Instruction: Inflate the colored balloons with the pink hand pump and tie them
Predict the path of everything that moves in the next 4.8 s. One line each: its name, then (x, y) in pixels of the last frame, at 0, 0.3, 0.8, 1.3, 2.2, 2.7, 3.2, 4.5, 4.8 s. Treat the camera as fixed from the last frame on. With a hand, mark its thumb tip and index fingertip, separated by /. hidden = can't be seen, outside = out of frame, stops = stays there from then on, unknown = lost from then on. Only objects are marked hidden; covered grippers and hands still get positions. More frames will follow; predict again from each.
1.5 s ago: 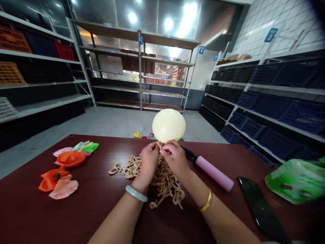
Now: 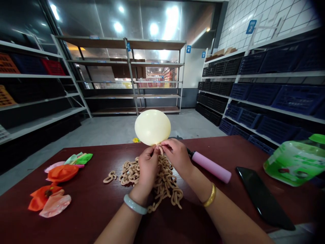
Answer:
pale yellow balloon: (152, 127) (150, 126) (156, 126) (160, 124) (159, 123) (157, 125) (157, 129) (150, 115) (181, 128)
tan plastic balloon clip: (161, 150) (160, 149) (161, 151) (159, 152) (160, 152) (159, 152) (170, 151) hidden hidden
left hand: (159, 147)/(161, 145) (159, 148)/(162, 145) (160, 149)/(161, 146) (160, 148)/(162, 145) (159, 150)/(161, 146) (159, 148)/(161, 146) (169, 150)/(171, 153) (154, 148)/(156, 145) (147, 148)/(148, 142)
right hand: (164, 146)/(162, 146) (162, 146)/(163, 148) (164, 148)/(163, 148) (162, 148)/(160, 148) (162, 150)/(162, 151) (161, 148)/(164, 147) (171, 139)/(175, 143) (158, 123)/(158, 123) (135, 134)/(135, 134)

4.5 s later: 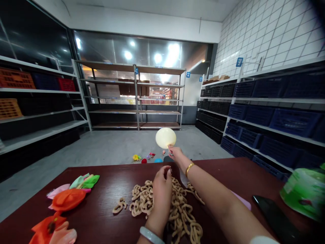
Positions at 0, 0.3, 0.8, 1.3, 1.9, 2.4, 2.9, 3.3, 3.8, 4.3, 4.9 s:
pale yellow balloon: (166, 138) (205, 155) stops
peach printed balloon: (63, 236) (63, 236) (63, 236) (135, 194) (180, 166) (172, 175) (151, 164) (147, 167) (147, 167) (151, 170) (147, 172)
pink hand pump: (242, 202) (242, 202) (242, 202) (242, 202) (242, 202) (242, 202) (214, 179) (191, 185) (192, 185) (194, 183) (187, 187)
left hand: (169, 171)/(170, 167) (163, 172)/(164, 165) (149, 177)/(151, 169) (145, 169)/(144, 162) (185, 176)/(182, 176) (183, 175)/(183, 176) (155, 165)/(157, 164) (152, 166)/(155, 164) (153, 164)/(156, 164) (166, 166)/(165, 167) (163, 166)/(161, 168)
right hand: (168, 143)/(167, 143) (146, 155)/(146, 155) outside unknown

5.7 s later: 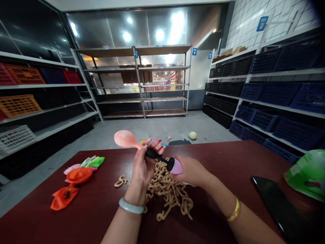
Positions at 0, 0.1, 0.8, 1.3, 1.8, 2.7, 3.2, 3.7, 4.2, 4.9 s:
peach printed balloon: (125, 139) (131, 139) (110, 152) (132, 149) (99, 154) (105, 152) (129, 153) (129, 152) (100, 155) (94, 145)
pink hand pump: (181, 169) (181, 169) (183, 173) (177, 170) (182, 170) (187, 172) (186, 170) (185, 168) (192, 161) (185, 168)
left hand: (148, 145)/(150, 145) (153, 146)/(155, 147) (129, 145)/(132, 151) (153, 149)/(154, 155) (126, 147)/(125, 151) (133, 145)/(131, 150) (154, 150)/(153, 155) (156, 149)/(155, 153) (138, 147)/(139, 151) (135, 144)/(136, 148)
right hand: (174, 175)/(175, 166) (174, 176)/(173, 166) (178, 184)/(176, 173) (172, 178)/(172, 166) (177, 173)/(179, 165) (180, 179)/(180, 169) (180, 175)/(180, 165) (174, 169)/(176, 161) (179, 164)/(182, 154) (173, 171)/(176, 162)

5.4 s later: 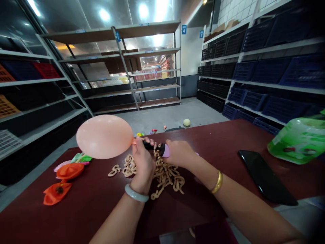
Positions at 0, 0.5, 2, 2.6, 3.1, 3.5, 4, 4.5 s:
peach printed balloon: (105, 136) (75, 137) (73, 143) (62, 139) (74, 149) (101, 145) (58, 155) (99, 143)
left hand: (140, 136)/(141, 141) (127, 134)/(129, 138) (126, 135)/(128, 141) (122, 135)/(124, 140) (124, 136)/(126, 141) (143, 139)/(145, 143) (108, 135)/(113, 140) (144, 138)/(146, 142)

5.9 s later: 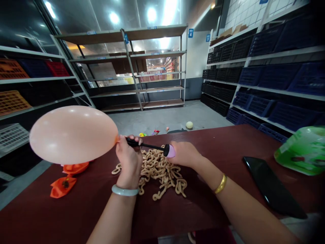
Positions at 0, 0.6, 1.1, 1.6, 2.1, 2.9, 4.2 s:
peach printed balloon: (74, 135) (112, 136) (63, 136) (87, 139) (75, 150) (106, 135) (101, 144)
left hand: (125, 133)/(127, 138) (148, 138)/(149, 143) (128, 134)/(129, 138) (140, 137)/(142, 141) (136, 135)/(138, 140) (150, 139)/(152, 143) (146, 138)/(149, 142)
right hand: (169, 157)/(172, 150) (169, 157)/(172, 151) (167, 158)/(171, 150) (170, 157)/(174, 150) (167, 156)/(171, 150) (170, 156)/(172, 150) (162, 160)/(163, 142)

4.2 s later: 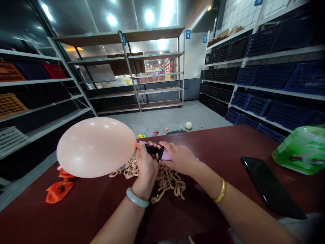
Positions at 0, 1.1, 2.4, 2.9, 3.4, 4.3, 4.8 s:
peach printed balloon: (96, 147) (115, 124) (179, 111) (174, 110) (161, 105) (152, 115) hidden
pink hand pump: (171, 155) (198, 143) (209, 149) stops
tan plastic balloon clip: hidden hidden hidden hidden (179, 155) (164, 152) (166, 145)
left hand: (143, 140)/(147, 144) (138, 142)/(136, 148) (172, 147)/(173, 149) (169, 145)/(171, 156) (158, 139)/(157, 142) (162, 141)/(163, 144) unknown
right hand: (161, 162)/(161, 144) (190, 144)/(191, 136) (171, 144)/(172, 141) (169, 146)/(168, 144) (175, 158)/(177, 153) (165, 150)/(164, 152) (170, 141)/(166, 141)

